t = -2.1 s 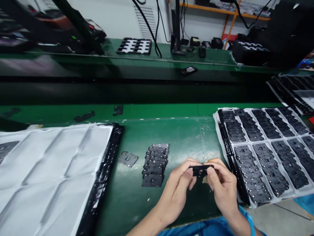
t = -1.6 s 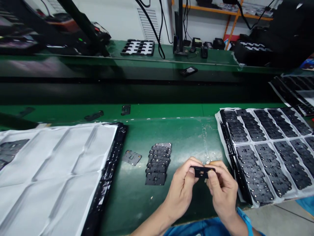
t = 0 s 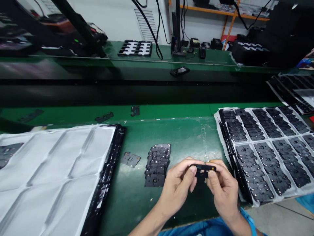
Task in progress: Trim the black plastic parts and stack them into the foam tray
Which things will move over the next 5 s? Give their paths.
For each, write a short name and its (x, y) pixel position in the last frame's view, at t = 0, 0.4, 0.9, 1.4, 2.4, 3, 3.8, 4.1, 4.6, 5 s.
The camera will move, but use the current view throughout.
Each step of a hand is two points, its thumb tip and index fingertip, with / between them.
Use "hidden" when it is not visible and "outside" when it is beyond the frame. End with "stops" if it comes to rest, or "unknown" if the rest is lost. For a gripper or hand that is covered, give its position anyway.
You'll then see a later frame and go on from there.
black plastic plate with cutouts: (203, 170) (196, 174) (199, 179) (191, 185) (150, 191) stops
black plastic plate with cutouts: (130, 159) (130, 159) (130, 159) (130, 159) (130, 159) (130, 157) (130, 154) (178, 172) (197, 173) (201, 171)
left hand: (198, 165)/(204, 168) (191, 166)/(197, 170) (191, 174)/(197, 172) (185, 182)/(193, 179) (136, 189)/(142, 180) (151, 165)/(160, 158) (136, 151)/(132, 156) (179, 174)/(174, 182) (201, 175)/(196, 184) (197, 168)/(203, 168)
right hand: (209, 171)/(204, 166) (206, 176)/(200, 169) (207, 175)/(202, 178) (199, 175)/(196, 183) (164, 190)/(161, 177) (169, 190)/(162, 184) (198, 174)/(193, 165) (193, 176)/(189, 165) (208, 173)/(199, 174) (210, 170)/(203, 167)

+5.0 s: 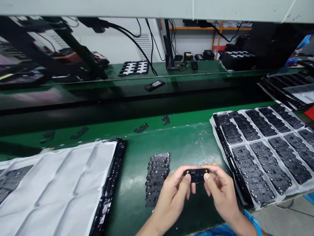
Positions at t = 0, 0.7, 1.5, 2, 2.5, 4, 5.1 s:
black plastic plate with cutouts: (197, 175) (190, 180) (184, 188) (191, 185) (205, 186) (151, 196) (152, 204)
black plastic plate with cutouts: (141, 128) (141, 128) (141, 128) (141, 128) (141, 128) (141, 128) (158, 149)
left hand: (192, 172)/(199, 172) (185, 177)/(195, 175) (178, 182)/(188, 181) (184, 181)/(191, 182) unknown
right hand: (205, 173)/(199, 171) (201, 178)/(194, 177) (195, 183)/(187, 184) (200, 181)/(194, 185) (210, 177)/(207, 185) (169, 199)/(162, 194) (175, 232)/(170, 223)

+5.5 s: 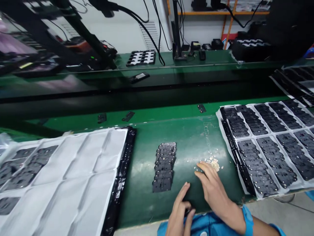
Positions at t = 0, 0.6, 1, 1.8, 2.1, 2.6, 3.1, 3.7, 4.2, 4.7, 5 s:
black plastic plate with cutouts: (187, 211) (203, 164) (207, 155) (202, 159) (202, 161) (201, 158) (198, 160) (200, 159) (201, 159) stops
left hand: (188, 207)/(190, 211) (200, 164)/(201, 164) (210, 159)/(205, 166) (204, 162)/(197, 172) (205, 164)/(197, 174) (204, 161)/(199, 170) (193, 158)/(194, 172) (195, 159)/(197, 172) (196, 157)/(197, 170) (197, 155)/(198, 170) (199, 160)/(199, 171)
right hand: (204, 179)/(192, 175) (209, 162)/(209, 147) (217, 156)/(210, 148) (208, 154)/(204, 160) (207, 156)/(204, 163) (212, 161)/(205, 155) (206, 161)/(205, 174) (207, 160)/(207, 176) stops

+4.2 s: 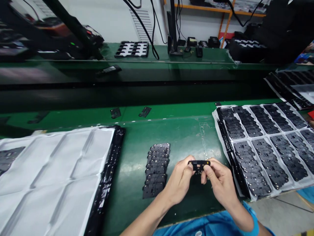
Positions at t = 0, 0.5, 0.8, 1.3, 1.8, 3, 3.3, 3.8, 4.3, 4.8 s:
black plastic plate with cutouts: (199, 165) (200, 164) (201, 164) (200, 164) (201, 162) (192, 169) (192, 170) (191, 171) (190, 174) (192, 178)
left hand: (192, 161)/(193, 174) (193, 159)/(194, 174) (196, 164)/(195, 176) (193, 161)/(194, 173) (194, 163)/(196, 157) (186, 166)/(192, 167) (184, 165)/(191, 167) (183, 167)/(191, 168) (183, 167)/(190, 168) (185, 174)/(193, 173)
right hand: (205, 164)/(204, 181) (206, 164)/(205, 181) (207, 163)/(205, 180) (206, 163)/(204, 180) (206, 163)/(204, 173) (197, 170)/(196, 179) (196, 170)/(195, 180) (195, 172)/(192, 179) (198, 173)/(193, 170) (200, 173)/(196, 179)

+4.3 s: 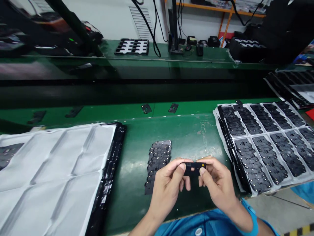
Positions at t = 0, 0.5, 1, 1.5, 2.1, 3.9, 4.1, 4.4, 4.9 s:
black plastic plate with cutouts: (194, 168) (196, 173) (194, 177) (160, 199) (155, 199) hidden hidden hidden hidden
left hand: (187, 162)/(194, 164) (189, 169)/(197, 168) (187, 176)/(195, 171) (153, 199)/(158, 195) (147, 195)/(149, 200) (221, 134)/(223, 129) (237, 119)/(239, 112) (238, 117)/(241, 112) (236, 112)/(236, 106)
right hand: (202, 168)/(197, 165) (204, 168)/(200, 173) (201, 167)/(201, 176) (167, 192)/(169, 199) (160, 192)/(162, 200) (224, 227)/(214, 226) (223, 211)/(214, 212) (259, 169)/(255, 163) outside

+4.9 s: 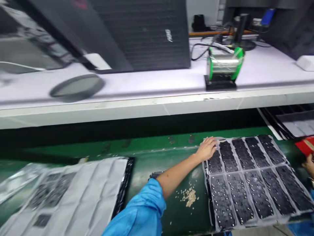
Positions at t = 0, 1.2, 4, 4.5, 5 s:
left hand: (216, 151)/(217, 144) (181, 155)/(182, 152) outside outside outside
right hand: (298, 153)/(305, 156) (191, 138)/(194, 135) outside outside outside

